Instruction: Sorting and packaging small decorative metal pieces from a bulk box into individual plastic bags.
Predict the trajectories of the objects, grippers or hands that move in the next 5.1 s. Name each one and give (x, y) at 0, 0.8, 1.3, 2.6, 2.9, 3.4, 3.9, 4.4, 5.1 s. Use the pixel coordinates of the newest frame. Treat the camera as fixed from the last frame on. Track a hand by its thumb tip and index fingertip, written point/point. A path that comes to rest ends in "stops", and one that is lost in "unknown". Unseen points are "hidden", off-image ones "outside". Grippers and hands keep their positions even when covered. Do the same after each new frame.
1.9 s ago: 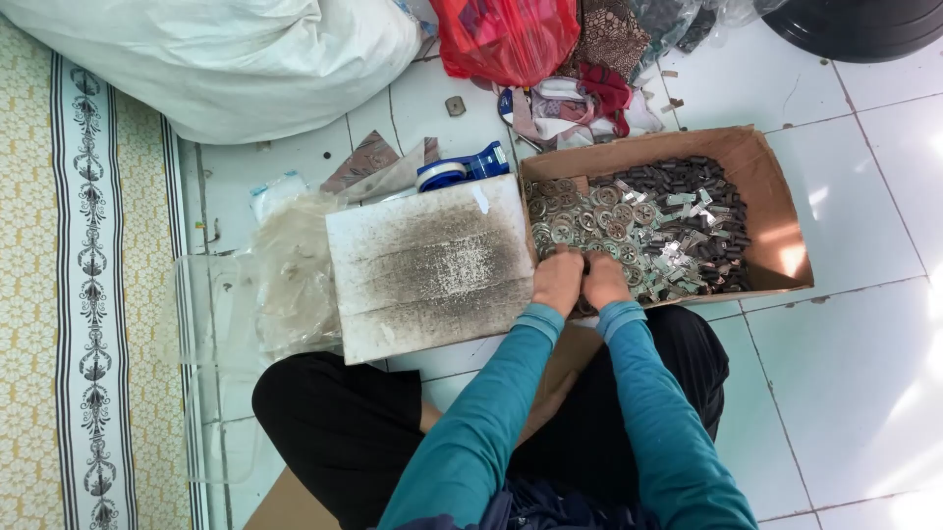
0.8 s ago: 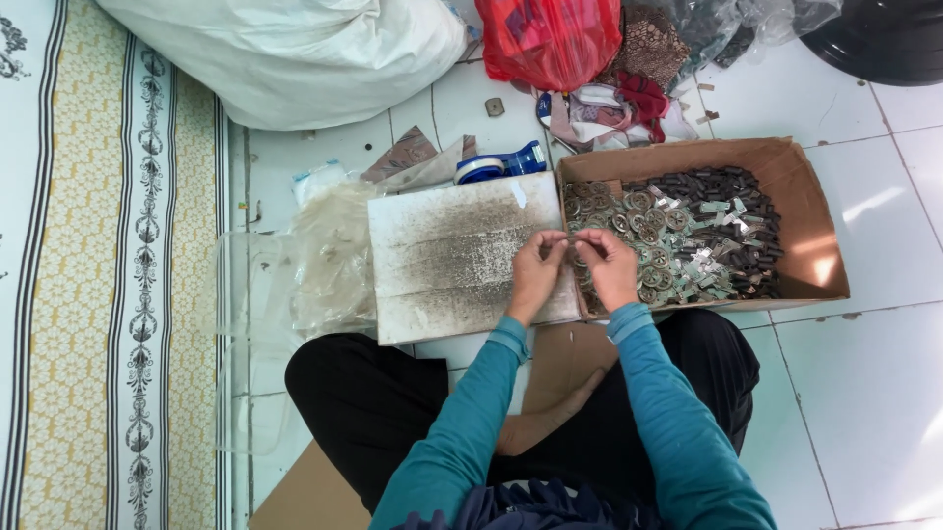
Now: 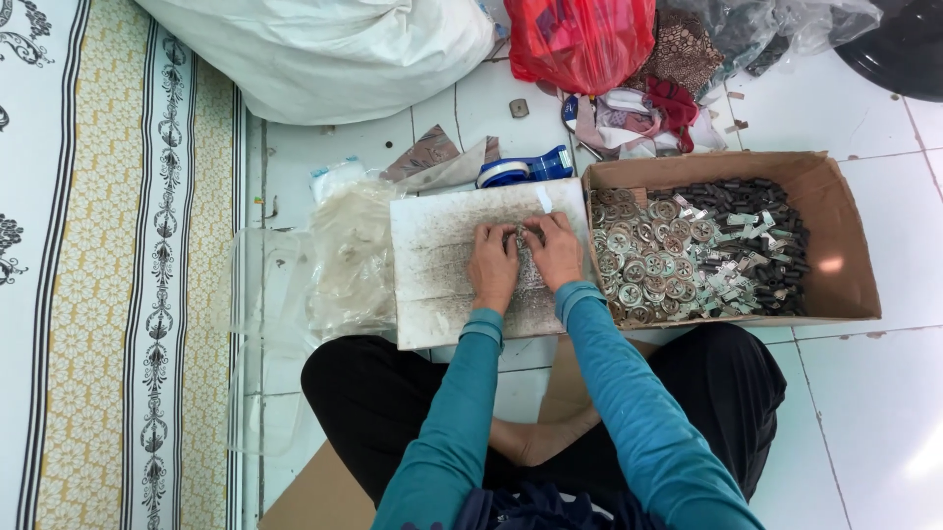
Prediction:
round metal buckle: hidden hidden (626, 238) (521, 248) stops
round metal buckle: hidden hidden hidden hidden hidden hidden (627, 241) (573, 251) (521, 263)
left hand: (510, 235)/(510, 233) (620, 243)/(617, 237) (624, 245)/(630, 234) (529, 253)/(527, 247) (614, 247)/(622, 232) (615, 250)/(617, 253) (630, 241)/(632, 236) (575, 252)/(572, 250) (526, 269)/(520, 263)
right hand: (527, 230)/(529, 225) (638, 245)/(639, 228) (635, 241)/(640, 235) (537, 248)/(538, 244) (633, 227)/(632, 219) (628, 260)/(627, 240) (639, 245)/(643, 238) (589, 250)/(593, 242) (531, 260)/(541, 245)

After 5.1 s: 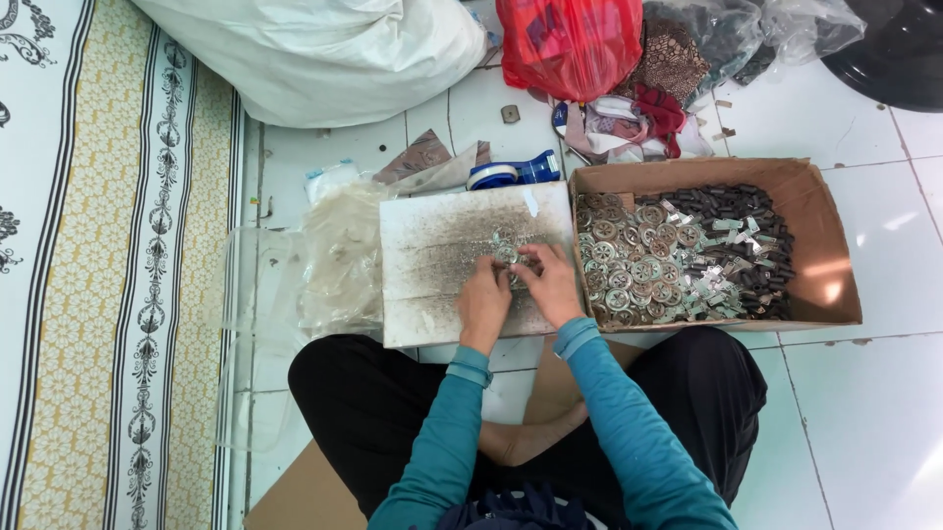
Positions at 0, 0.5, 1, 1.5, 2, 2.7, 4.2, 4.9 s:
round metal buckle: hidden hidden hidden (572, 257) (499, 285) stops
round metal buckle: hidden hidden hidden hidden hidden hidden (572, 257) (505, 295)
left hand: (503, 273)/(498, 267) (598, 271)/(600, 275) (596, 269)/(599, 274) (572, 264)/(571, 249) (499, 290)/(494, 281) (611, 267)/(619, 257) (568, 259)/(569, 248) (505, 299)/(501, 284)
right hand: (510, 265)/(520, 250) (611, 272)/(615, 264) (615, 276)/(615, 268) (580, 261)/(582, 249) (507, 284)/(511, 273) (623, 251)/(626, 249) (578, 256)/(583, 248) (511, 293)/(516, 287)

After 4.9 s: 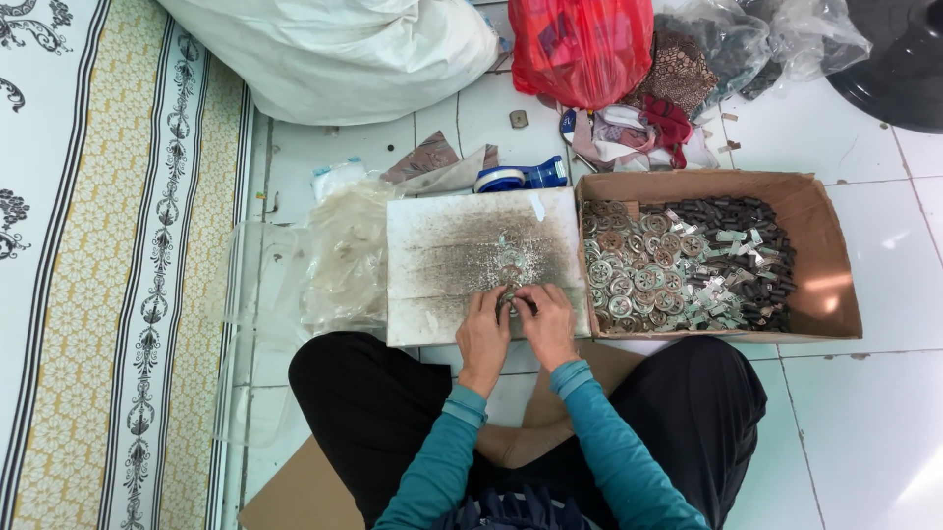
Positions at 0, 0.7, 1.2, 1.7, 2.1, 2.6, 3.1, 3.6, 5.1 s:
round metal buckle: hidden hidden hidden (629, 243) (558, 230) (530, 235) stops
left hand: (507, 306)/(504, 290) (611, 265)/(613, 243) (611, 265)/(616, 242) (622, 241)/(630, 230) (553, 235)/(551, 223) (524, 242)/(514, 229) (607, 220)/(606, 201) (611, 257)/(613, 248) (566, 248)/(570, 237)
right hand: (514, 300)/(519, 294) (645, 260)/(646, 252) (629, 255)/(637, 236) (637, 244)/(638, 240) (562, 229)/(567, 221) (531, 235)/(539, 225) (617, 220)/(625, 207) (622, 252)/(623, 247) (600, 234)/(604, 228)

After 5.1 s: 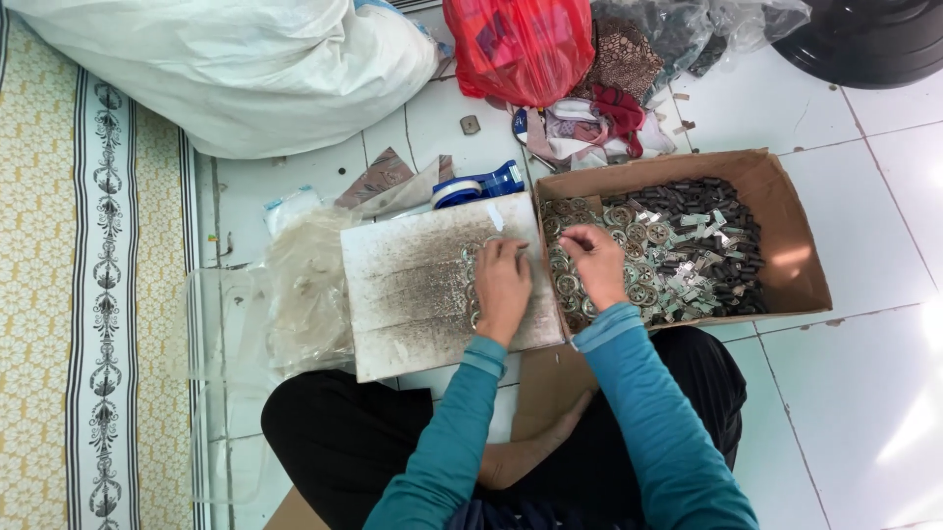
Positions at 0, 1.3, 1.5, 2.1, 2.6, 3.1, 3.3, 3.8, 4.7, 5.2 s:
round metal buckle: hidden (601, 266) (602, 264) (572, 257) (489, 277) stops
left hand: (525, 260)/(527, 249) (593, 269)/(593, 256) (592, 270)/(594, 254) (565, 264)/(557, 249) (478, 305)/(489, 293) (548, 283)/(556, 274) (595, 287)/(602, 273) (599, 278)/(598, 263) (493, 318)/(491, 302) (593, 288)/(597, 276)
right hand: (559, 241)/(562, 234) (615, 258)/(615, 256) (619, 257)/(619, 254) (582, 255)/(583, 252) (498, 268)/(498, 262) (575, 241)/(579, 236) (612, 252)/(621, 246) (611, 255)/(607, 249) (502, 286)/(504, 276) (612, 254)/(611, 247)

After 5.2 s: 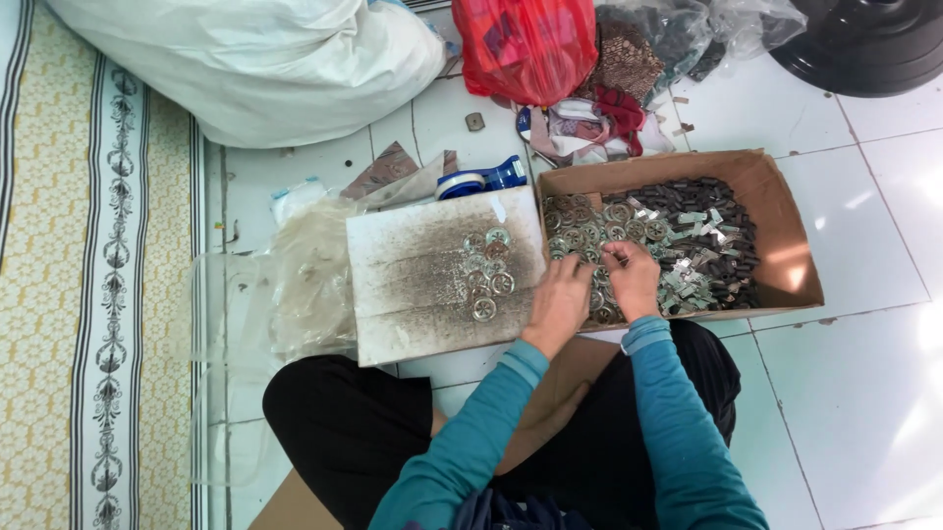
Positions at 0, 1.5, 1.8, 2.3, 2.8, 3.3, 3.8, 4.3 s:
small clear plastic bag: hidden hidden hidden hidden (305, 302) (282, 309) (340, 317) (361, 335)
left hand: (589, 282)/(593, 270) (478, 324)/(490, 312) (473, 323)/(484, 310) (324, 323)/(329, 307) (305, 294)/(306, 292) (270, 276)/(277, 271) (342, 285)/(344, 272) (290, 295)/(313, 268)
right hand: (608, 250)/(608, 244) (508, 296)/(510, 287) (499, 290)/(497, 282) (365, 306)/(356, 302) (365, 314)/(357, 311) (371, 292)/(365, 286) (346, 342)/(355, 306) (398, 307)/(394, 292)

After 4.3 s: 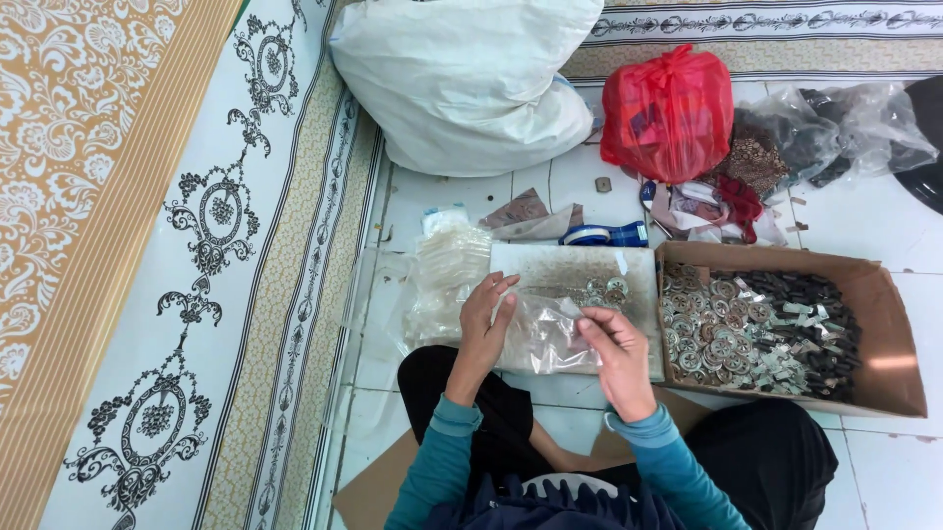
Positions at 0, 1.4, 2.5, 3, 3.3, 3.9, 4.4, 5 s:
round metal buckle: (616, 287) (616, 287) (616, 286) (618, 291) (583, 298) hidden hidden hidden
small clear plastic bag: (548, 333) (529, 380) (552, 333) (560, 328) (559, 330) (574, 346) (572, 328) (576, 336)
left hand: (510, 292)/(518, 277) (557, 354)/(559, 339) (549, 330)/(567, 336) (558, 314)/(569, 306) (551, 311)/(563, 302) (551, 354)/(572, 319) (571, 305)/(577, 289) (554, 343)/(566, 305)
right hand: (579, 319)/(577, 307) (562, 371)/(561, 343) (625, 288)/(614, 275) (620, 296)/(626, 285) (592, 305)/(590, 294) (604, 295)/(604, 280) (617, 293)/(620, 283) (632, 308)/(621, 290)

